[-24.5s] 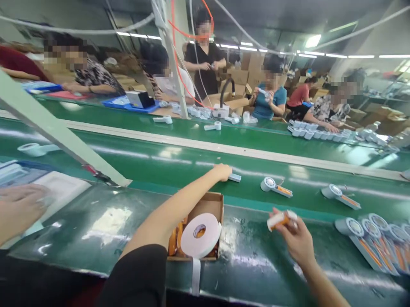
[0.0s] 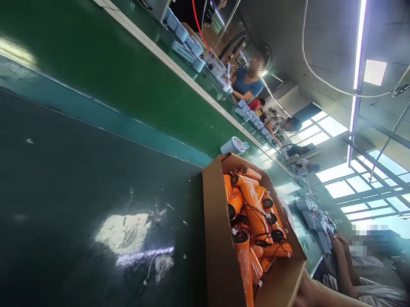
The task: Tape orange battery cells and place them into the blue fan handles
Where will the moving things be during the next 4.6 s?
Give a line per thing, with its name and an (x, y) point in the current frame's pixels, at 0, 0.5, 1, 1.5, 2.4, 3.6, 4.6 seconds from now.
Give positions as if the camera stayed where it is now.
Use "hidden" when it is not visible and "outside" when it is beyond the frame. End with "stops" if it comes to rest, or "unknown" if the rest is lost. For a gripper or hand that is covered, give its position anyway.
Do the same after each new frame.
white tape roll: hidden (285, 211) (285, 211) (285, 211) outside (326, 273) (280, 222)
orange battery cell: hidden hidden hidden hidden hidden (377, 256) (324, 216)
light blue fan handle: (234, 147) (234, 147) (234, 147) (234, 147) (234, 147) (234, 147) (250, 165)

